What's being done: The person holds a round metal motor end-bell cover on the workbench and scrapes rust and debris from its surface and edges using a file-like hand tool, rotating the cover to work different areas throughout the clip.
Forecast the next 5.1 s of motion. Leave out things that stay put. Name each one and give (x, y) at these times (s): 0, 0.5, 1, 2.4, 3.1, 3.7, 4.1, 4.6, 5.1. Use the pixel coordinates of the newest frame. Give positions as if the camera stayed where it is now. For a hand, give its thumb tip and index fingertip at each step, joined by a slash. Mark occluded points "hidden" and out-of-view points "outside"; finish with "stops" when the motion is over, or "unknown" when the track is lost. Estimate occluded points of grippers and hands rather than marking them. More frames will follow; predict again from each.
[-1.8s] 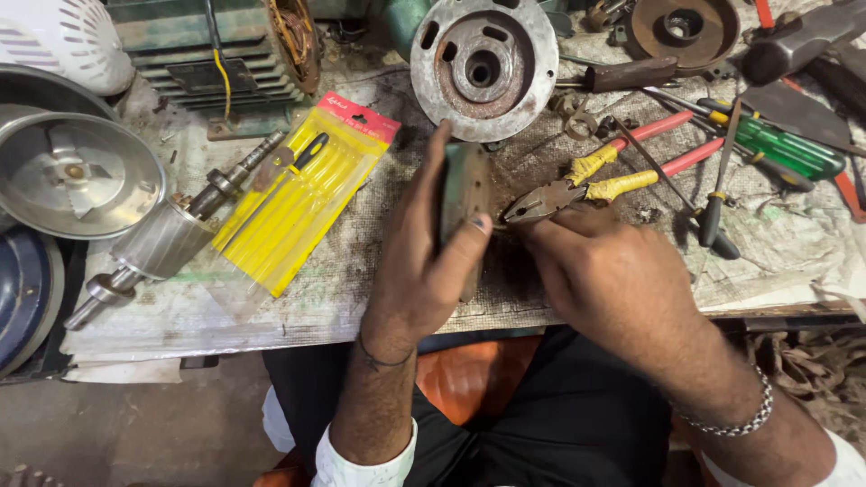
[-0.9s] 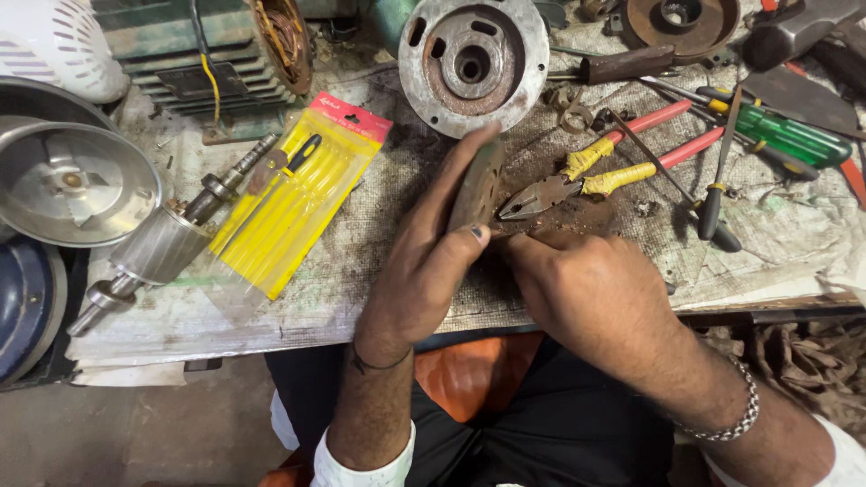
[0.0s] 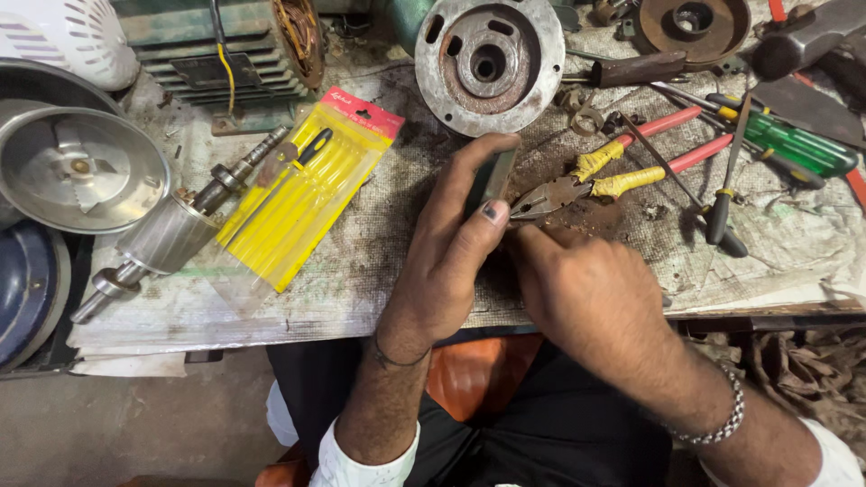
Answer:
rusty round end-bell cover with green back: (492, 189) (489, 184) (467, 214) (478, 199) (498, 186) (491, 196) (493, 187) (495, 183) (490, 190)
needle file with black and yellow handle: hidden (511, 228) (543, 205) (504, 229) (530, 221) (498, 256) (505, 256) stops
left hand: (493, 209)/(504, 146) (485, 205)/(497, 138) (440, 190)/(475, 127) (455, 175)/(466, 115) (512, 208)/(493, 140) (487, 185)/(493, 195) (494, 188)/(476, 180) (505, 196)/(490, 198) (484, 182)/(485, 206)
right hand: (531, 267)/(537, 252) (534, 268)/(533, 257) (576, 245)/(560, 197) (548, 253)/(533, 233) (550, 250)/(538, 240) (548, 275)/(527, 264) (550, 275)/(519, 264) (552, 274)/(533, 265) (565, 268)/(535, 258)

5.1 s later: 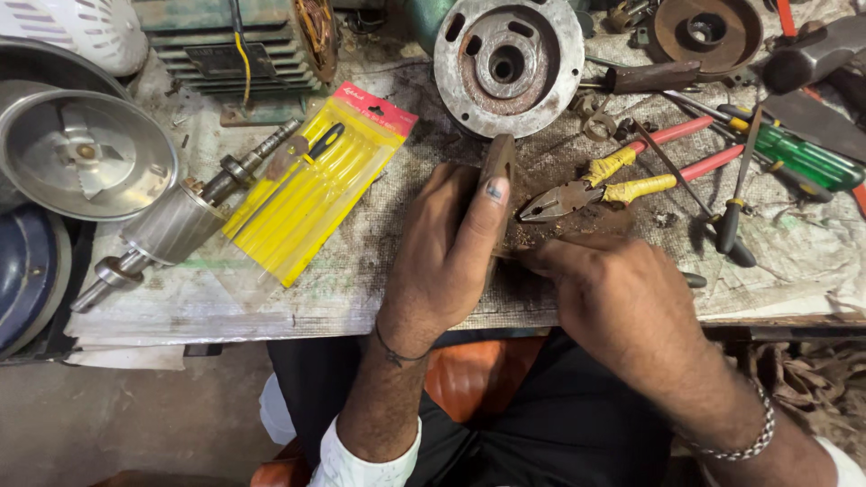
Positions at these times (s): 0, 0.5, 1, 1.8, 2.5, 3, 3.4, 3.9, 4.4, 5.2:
rusty round end-bell cover with green back: (501, 192) (499, 205) (499, 201) (490, 211) (492, 212) (490, 210) (492, 211) (493, 210) (500, 204) (503, 195)
left hand: (497, 184)/(493, 208) (491, 182)/(494, 200) (493, 181)/(498, 199) (474, 185)/(487, 195) (477, 183)/(492, 194) (472, 181)/(494, 191) (478, 180)/(486, 203) (480, 182)/(496, 193) (496, 188)/(499, 201) (501, 191)/(497, 207)
right hand: (570, 272)/(539, 261) (557, 275)/(537, 262) (557, 283)/(534, 260) (560, 296)/(526, 268) (557, 290)/(529, 264) (556, 288)/(534, 266) (573, 279)/(554, 256) (568, 280)/(551, 258) (561, 293)/(534, 265) (556, 282)/(530, 260)

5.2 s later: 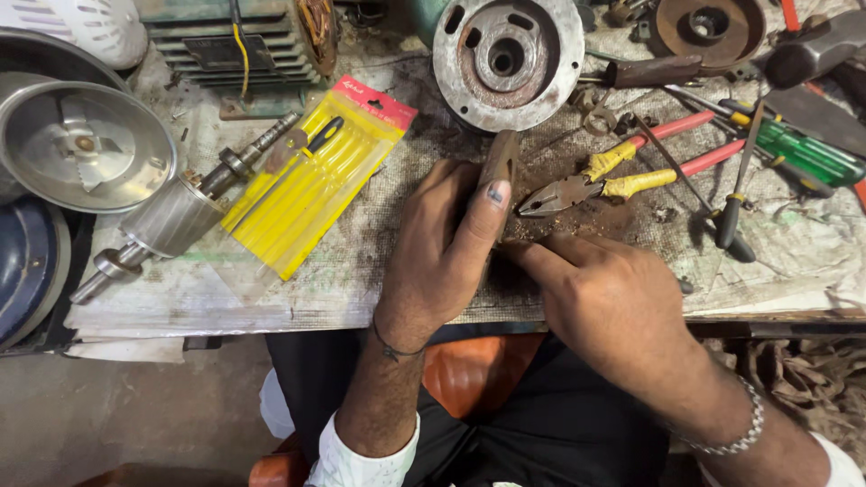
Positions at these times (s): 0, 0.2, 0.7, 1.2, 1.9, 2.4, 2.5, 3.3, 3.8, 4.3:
rusty round end-bell cover with green back: (502, 189) (502, 187) (490, 203) (478, 204) (476, 203) (495, 204) (493, 204) (494, 202) (498, 202) (500, 198)
needle file with black and yellow handle: (499, 245) (501, 247) (527, 244) (526, 247) (524, 245) (497, 272) (500, 263) stops
left hand: (500, 185)/(496, 202) (501, 184)/(495, 202) (476, 179)/(486, 193) (452, 171)/(458, 216) (448, 168)/(465, 212) (481, 180)/(493, 186) (480, 178)/(499, 182) (479, 178)/(498, 183) (485, 178)/(497, 191) (491, 183)/(496, 195)
right hand: (555, 277)/(529, 256) (559, 278)/(539, 260) (562, 268)/(563, 254) (560, 270)/(557, 251) (557, 267)/(557, 252) (567, 309)/(523, 269) (557, 293)/(524, 267) (551, 303)/(531, 275) (562, 321)/(517, 264) (562, 319)/(520, 271)

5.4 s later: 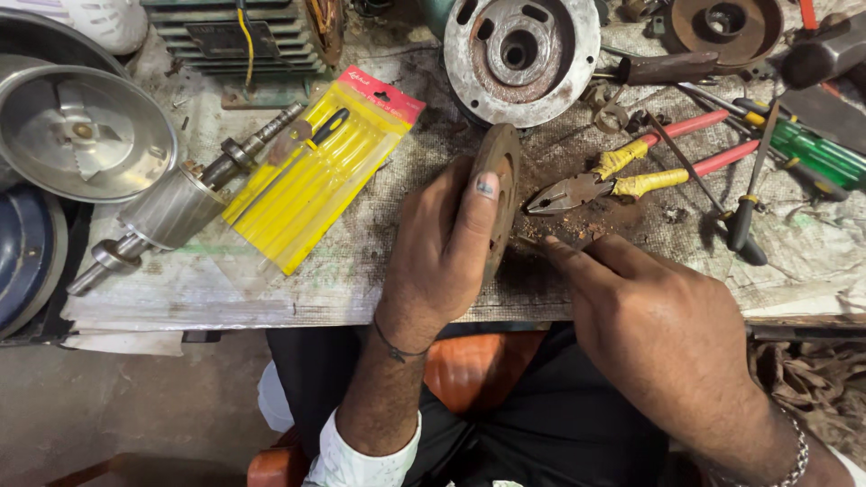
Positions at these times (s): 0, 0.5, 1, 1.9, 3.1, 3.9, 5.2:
rusty round end-bell cover with green back: (501, 200) (489, 201) (498, 202) (499, 196) (489, 166) (458, 164) (474, 187)
needle file with black and yellow handle: (532, 243) (504, 265) (499, 262) (546, 178) (549, 179) (547, 176) (549, 182)
left hand: (490, 178)/(503, 175) (469, 170)/(477, 203) (485, 174)/(486, 201) (540, 220)/(509, 158) (499, 217)/(521, 133) (485, 207)/(487, 120) (446, 155)/(469, 175)
right hand: (582, 288)/(551, 245) (560, 309)/(525, 268) (553, 312)/(518, 262) (588, 213)/(571, 176) stops

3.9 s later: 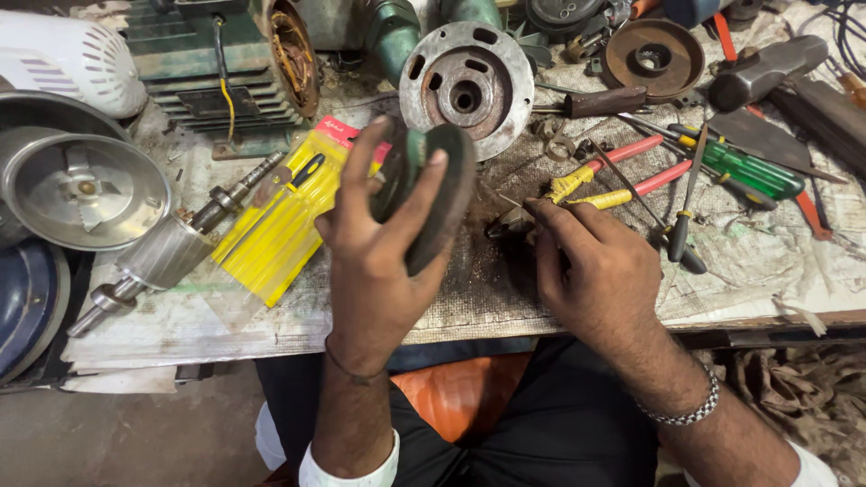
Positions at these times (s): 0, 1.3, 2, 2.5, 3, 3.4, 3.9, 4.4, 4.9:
rusty round end-bell cover with green back: (425, 196) (443, 216) (443, 215) (431, 211) (431, 211) (434, 212) (437, 213) (455, 216) (462, 218)
needle file with black and yellow handle: (513, 202) (515, 208) (509, 218) (509, 219) (510, 218) (511, 220) (503, 225) (475, 259) (470, 260)
left hand: (455, 233)/(445, 156) (412, 189)/(440, 205) (407, 192)/(426, 217) (372, 185)/(393, 156) (372, 185)/(393, 156) (381, 187)/(396, 157) (388, 194)/(398, 157) (415, 200)/(434, 187) (428, 201)/(450, 187)
right hand: (543, 234)/(536, 202) (548, 234)/(536, 205) (563, 241)/(537, 222) (563, 240)/(535, 222) (563, 239)/(538, 221) (565, 239)/(544, 219) (556, 253)/(531, 224) (539, 302)/(494, 256) (542, 305)/(494, 263)

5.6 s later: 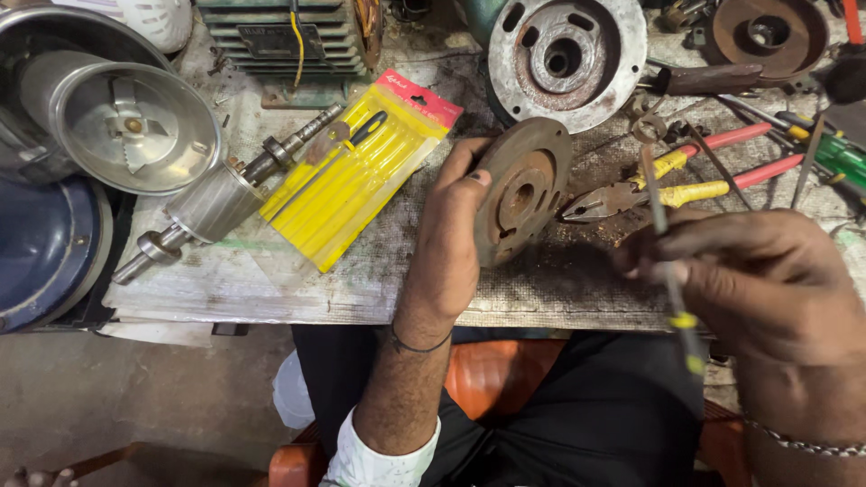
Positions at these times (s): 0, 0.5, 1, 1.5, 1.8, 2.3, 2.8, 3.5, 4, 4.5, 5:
rusty round end-bell cover with green back: (521, 192) (529, 196) (539, 196) (535, 196) (535, 196) (526, 197) (517, 195) stops
needle file with black and yellow handle: (668, 264) (662, 278) (621, 282) (629, 297) (616, 336) (601, 340) (644, 311) (623, 287) (620, 290) (646, 273) (615, 281)
left hand: (478, 174)/(511, 152) (489, 178)/(520, 153) (507, 189)/(527, 160) (499, 188)/(529, 160) (501, 189)/(525, 164) (486, 188)/(521, 157) (467, 177)/(505, 152) stops
right hand: (688, 275)/(662, 253) (596, 275)/(600, 259) (570, 264)/(577, 256) (569, 274)/(582, 270) (561, 302)/(569, 291) (558, 302)/(553, 274) (594, 268)/(608, 235) (587, 264)/(587, 229) (584, 273)/(589, 246) (603, 254)/(606, 235) (580, 268)/(583, 239)

